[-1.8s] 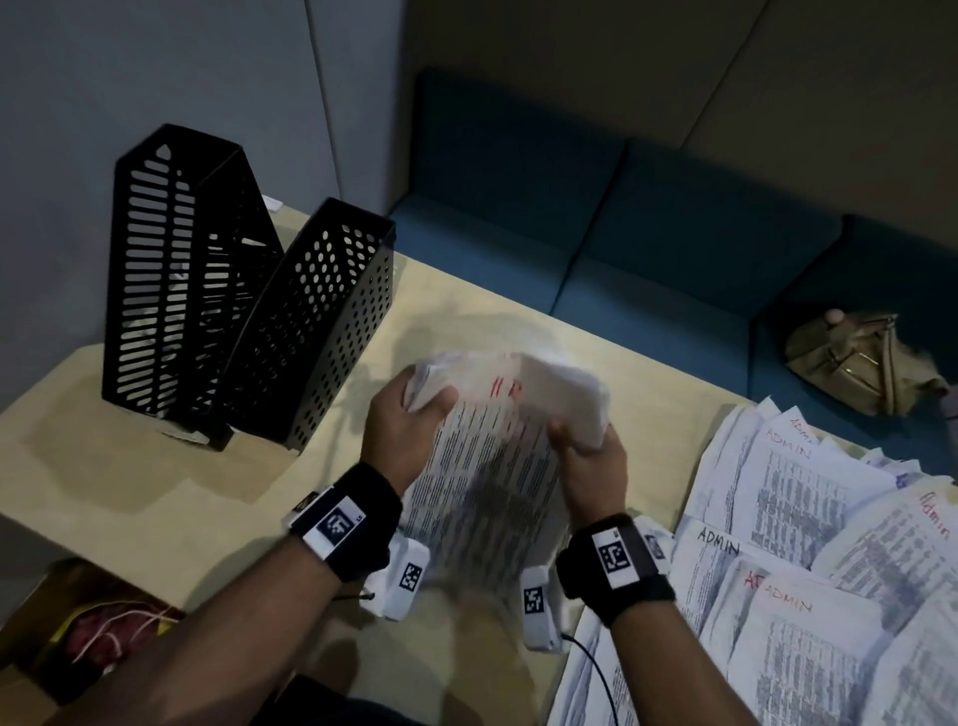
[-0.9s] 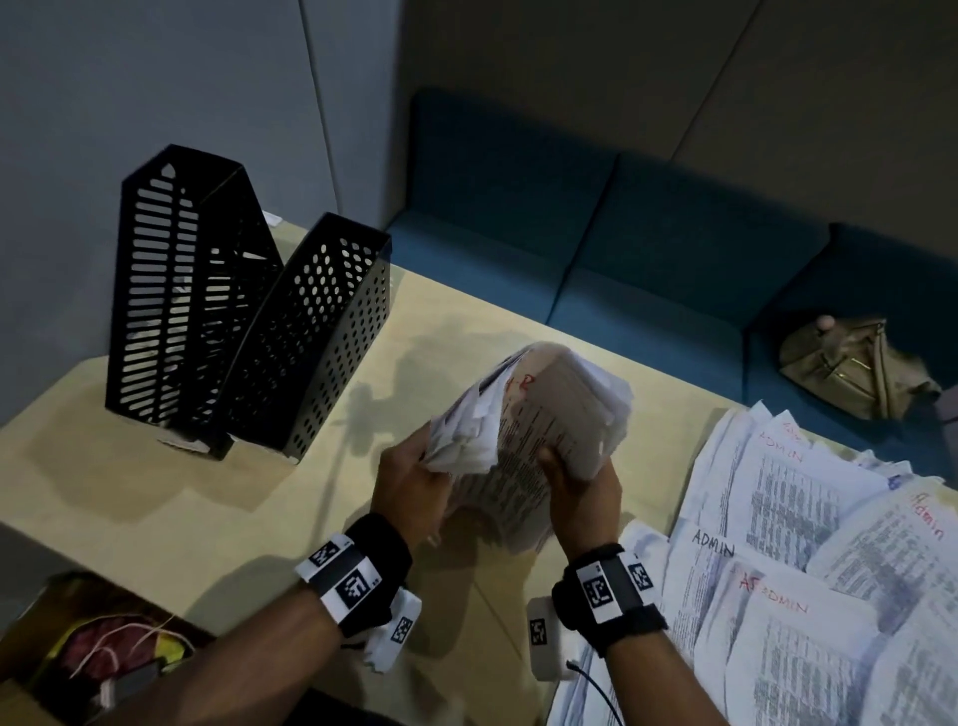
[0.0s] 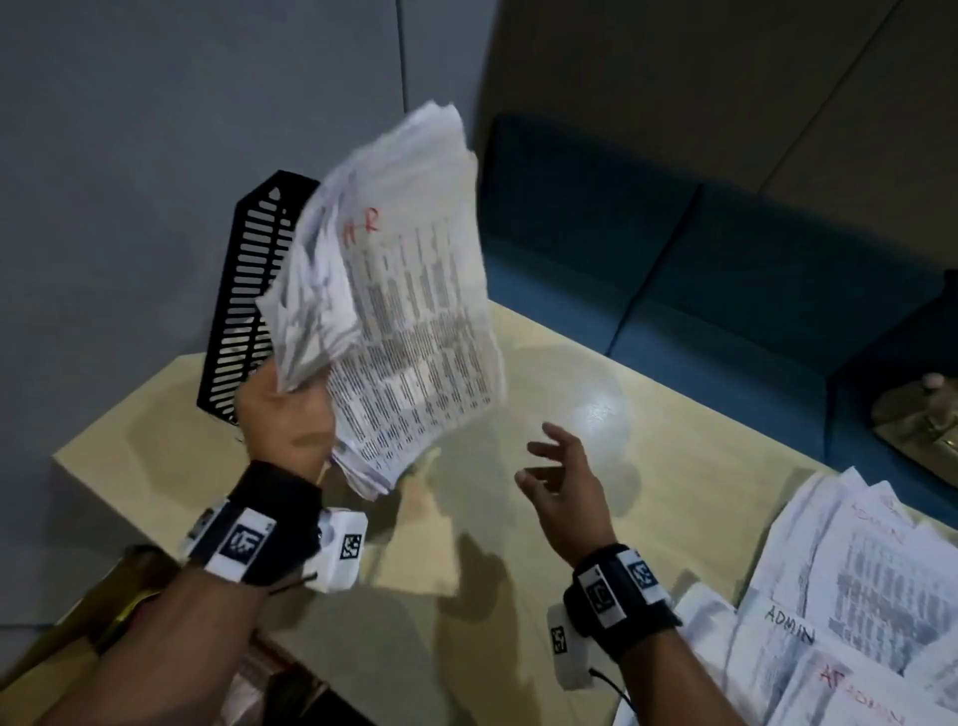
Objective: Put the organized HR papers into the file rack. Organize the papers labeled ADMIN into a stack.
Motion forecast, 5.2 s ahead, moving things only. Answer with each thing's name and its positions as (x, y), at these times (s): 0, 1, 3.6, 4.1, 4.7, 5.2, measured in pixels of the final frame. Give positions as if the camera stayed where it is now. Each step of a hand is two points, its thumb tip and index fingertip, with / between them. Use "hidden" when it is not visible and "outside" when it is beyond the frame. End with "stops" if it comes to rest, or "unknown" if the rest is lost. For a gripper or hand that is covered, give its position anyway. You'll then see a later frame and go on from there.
stack of HR papers: (397, 307) (385, 271) (443, 339) stops
stack of ADMIN papers: (861, 701) (861, 701) (861, 701) outside outside outside
left hand: (329, 350)/(343, 339) (313, 335)/(324, 286) (578, 484)/(611, 454) outside/(796, 708) outside/(805, 663) outside/(830, 687)
right hand: (520, 475)/(541, 427) (516, 509)/(517, 477) outside outside outside outside

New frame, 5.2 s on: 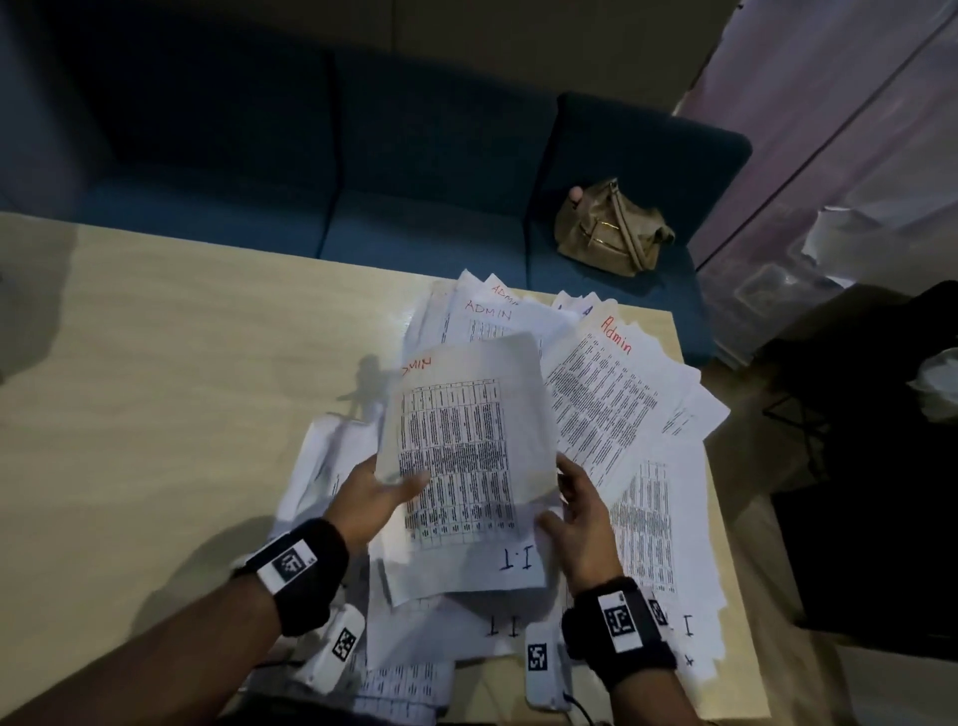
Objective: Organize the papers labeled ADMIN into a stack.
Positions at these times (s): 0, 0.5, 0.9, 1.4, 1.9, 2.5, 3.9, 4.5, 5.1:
stack of ADMIN papers: (464, 472) (426, 560) (398, 566) (378, 568) (345, 540) (370, 530) (359, 517) (416, 552) (412, 567)
sheet with black ADMIN heading: (386, 437) (386, 437) (386, 437) (468, 457) (543, 449) (551, 441) (460, 494) (413, 556) (410, 564)
sheet with red Admin heading: (606, 392) (606, 392) (606, 392) (606, 392) (606, 392) (606, 392) (432, 371) (417, 421) hidden
left hand: (435, 468)/(421, 447) (386, 503)/(370, 483) (348, 509)/(348, 505) (326, 521)/(323, 528) (280, 500)/(281, 489) (316, 508)/(315, 499) (360, 450)/(355, 444) (398, 487)/(377, 428) (358, 511)/(349, 474)
right hand: (540, 520)/(543, 460) (500, 498)/(515, 442) (502, 461)/(524, 442) (496, 482)/(495, 489) (614, 439)/(621, 443) (614, 432)/(624, 422) (529, 433)/(525, 455) (475, 421)/(493, 384) (525, 438)/(576, 412)

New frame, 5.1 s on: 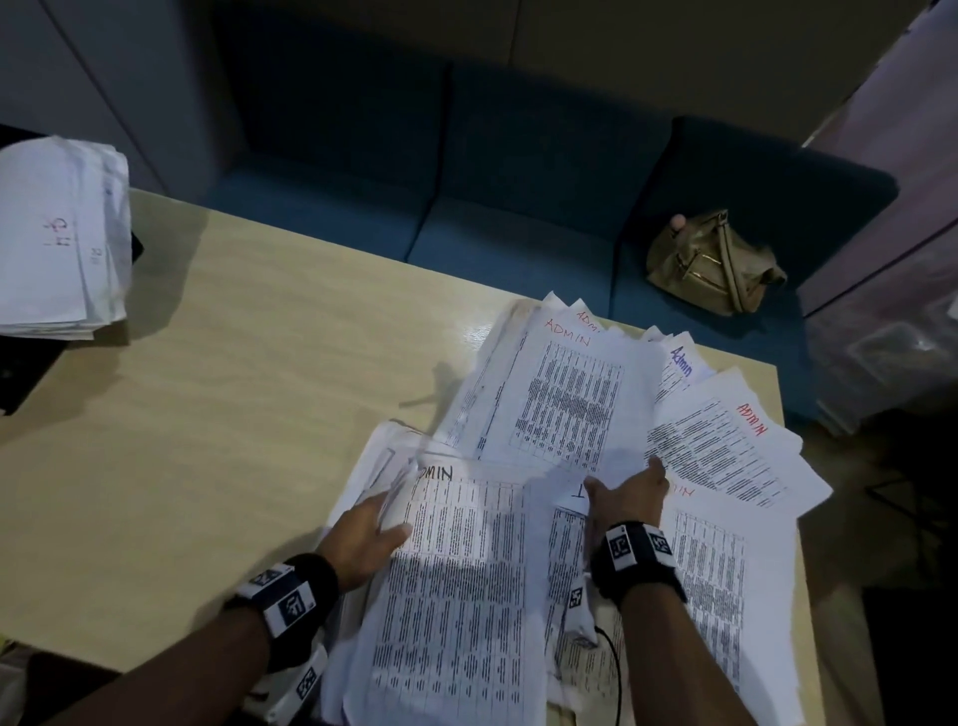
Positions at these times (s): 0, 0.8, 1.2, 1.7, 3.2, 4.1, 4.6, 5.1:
stack of ADMIN papers: (454, 591) (390, 587) (404, 577) (404, 578) (377, 565) (433, 560) (440, 564) (451, 581)
sheet with black ADMIN heading: (454, 591) (390, 587) (404, 577) (404, 578) (366, 534) hidden hidden hidden
sheet with pale red ADMIN heading: (572, 401) (530, 559) (485, 439) (424, 417) (414, 530) hidden hidden hidden
sheet with bold red ADMIN heading: hidden (483, 391) (483, 391) (497, 378) (487, 479) (432, 544) (440, 551) hidden
left hand: (411, 523)/(407, 483) (342, 494)/(336, 502) (351, 499)/(362, 485) (350, 499)/(360, 475) (365, 462)/(375, 453) (404, 491)/(392, 428) (429, 454)/(424, 444) (430, 503)/(412, 454)
right hand: (591, 480)/(650, 461) (612, 555)/(618, 548) (564, 487)/(575, 475) (534, 447)/(536, 441) (552, 484)/(549, 524) (511, 500)/(536, 438) (493, 437)/(508, 407) (526, 465)/(529, 450)

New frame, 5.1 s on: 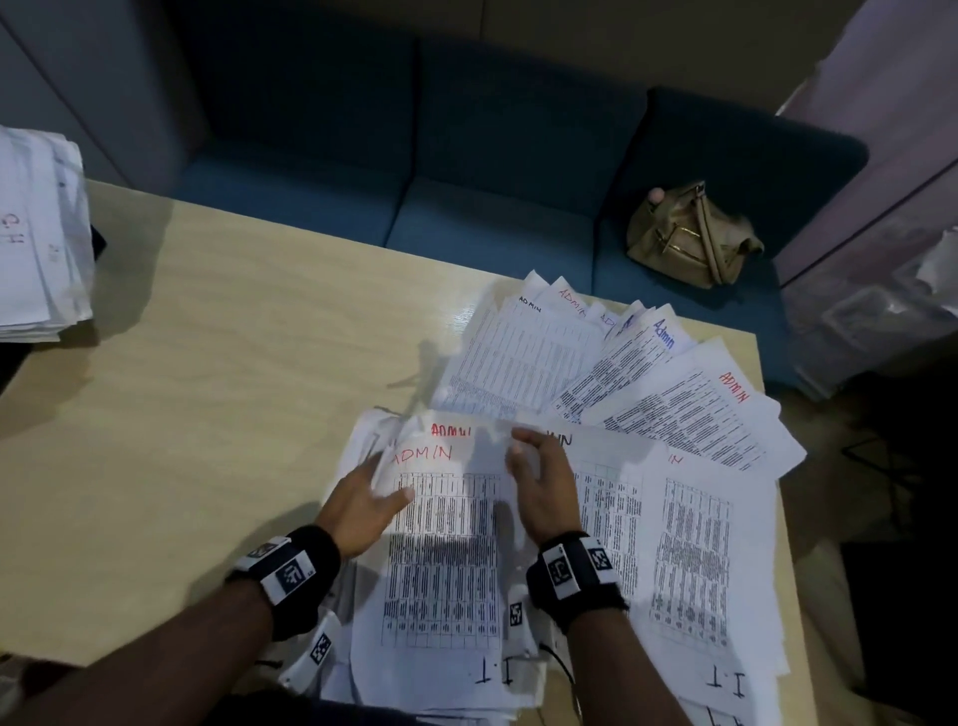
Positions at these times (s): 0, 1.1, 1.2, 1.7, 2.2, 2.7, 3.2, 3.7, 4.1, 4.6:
stack of ADMIN papers: (446, 561) (397, 529) (378, 531) (410, 547) (429, 570) (434, 596) (386, 606) (385, 542) (349, 546) (415, 546)
sheet with black ADMIN heading: (606, 509) (598, 427) (519, 470) (402, 547) (414, 568) (417, 597) (370, 617) (373, 551) (336, 549) hidden
bundle of sheets with bold red ADMIN heading: hidden hidden hidden hidden hidden hidden (447, 479) (575, 404) (501, 488) (415, 543)
left hand: (421, 487)/(400, 440) (333, 475)/(329, 457) (338, 468)/(335, 457) (392, 458)/(357, 392) (402, 477)/(420, 408) (419, 516)/(405, 475) (357, 504)/(360, 499) (312, 475)/(321, 457) (324, 456)/(336, 447) (384, 476)/(371, 439)
right hand: (514, 444)/(517, 429) (704, 413)/(671, 425) (614, 418)/(594, 436) (473, 475)/(482, 466) (472, 435)/(480, 404) (506, 436)/(493, 437) (469, 520)/(479, 517) (649, 390)/(666, 371) (590, 437)/(590, 413) (483, 463)/(490, 459)

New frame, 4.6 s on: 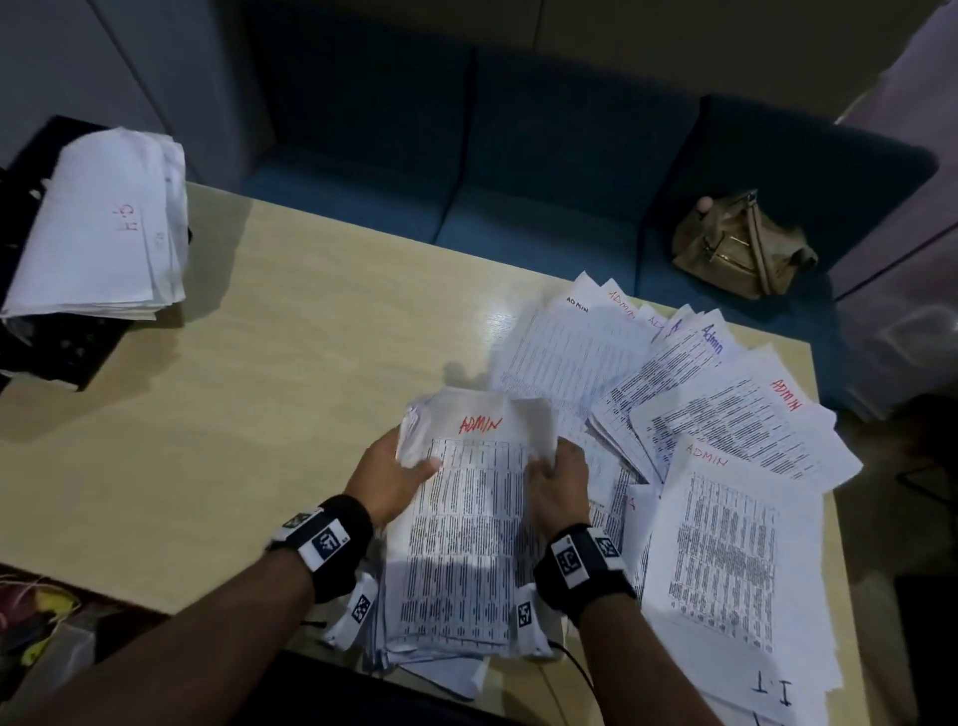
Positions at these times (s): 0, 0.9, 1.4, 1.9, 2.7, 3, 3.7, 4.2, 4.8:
stack of ADMIN papers: (467, 527) (495, 562) (500, 600) (493, 607) (494, 524) (487, 520) (430, 553) (383, 524) (398, 519)
bundle of sheets with bold red ADMIN heading: (467, 524) (495, 562) (500, 600) (493, 607) (494, 524) (487, 520) hidden hidden hidden
sheet marked ADMIN and IT: (730, 569) (730, 569) (720, 571) (720, 574) (741, 440) (783, 419) (566, 439) (501, 428) (371, 487)
sheet with red ADMIN heading: (741, 419) (741, 419) (741, 419) (741, 419) (741, 419) (795, 336) hidden hidden hidden
left hand: (441, 457)/(429, 423) (496, 468)/(511, 430) (475, 501)/(491, 496) (472, 503)/(486, 499) (447, 456)/(443, 435) (442, 448)/(440, 441) (432, 432)/(435, 431) (398, 439)/(395, 443) (380, 453)/(369, 402)
right hand: (533, 453)/(540, 450) (644, 449)/(656, 428) (731, 580)/(809, 588) (764, 582)/(792, 573) (794, 467)/(796, 477) (844, 444)/(889, 444) (613, 431)/(618, 428) (583, 406)/(590, 409) (460, 434)/(511, 381)

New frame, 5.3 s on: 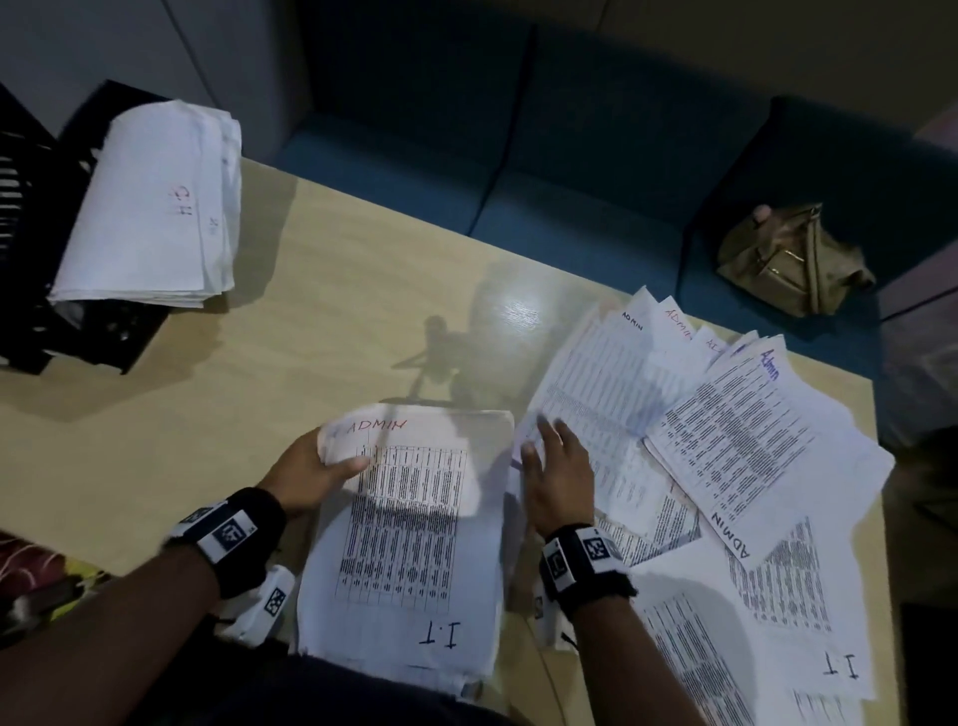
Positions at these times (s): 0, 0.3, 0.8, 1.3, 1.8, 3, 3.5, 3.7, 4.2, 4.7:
stack of ADMIN papers: (407, 536) (377, 512) (342, 499) (342, 506) (354, 498) (409, 506) (407, 537) (417, 544) (473, 509) (484, 519)
sheet marked ADMIN and IT: (407, 531) (377, 508) (342, 499) (342, 506) (354, 498) hidden hidden hidden hidden hidden
faint sheet with small black ADMIN heading: (606, 397) (553, 412) (520, 415) (453, 445) (442, 375) (406, 478) (398, 522) (410, 530) (479, 510) (502, 525)
curled printed sheet with red heading: (692, 647) (692, 647) (692, 647) (692, 647) (692, 647) (692, 647) (692, 647) (692, 647) (665, 677) (756, 628)
left hand: (367, 461)/(370, 434) (320, 450)/(322, 438) (288, 426)/(293, 413) (308, 428)/(312, 416) (315, 429)/(323, 422) (385, 452)/(381, 413) (402, 477)/(419, 421) (411, 474)/(412, 436) (440, 446)/(442, 420) (459, 457)/(459, 421)
right hand: (519, 448)/(534, 422) (488, 505)/(502, 477) (574, 461)/(633, 448) (488, 505)/(518, 476) (475, 448)/(494, 454) (476, 489)/(512, 459) (491, 422)/(503, 405) (495, 432)/(495, 428) (679, 611)/(735, 590) (770, 547)/(776, 556)

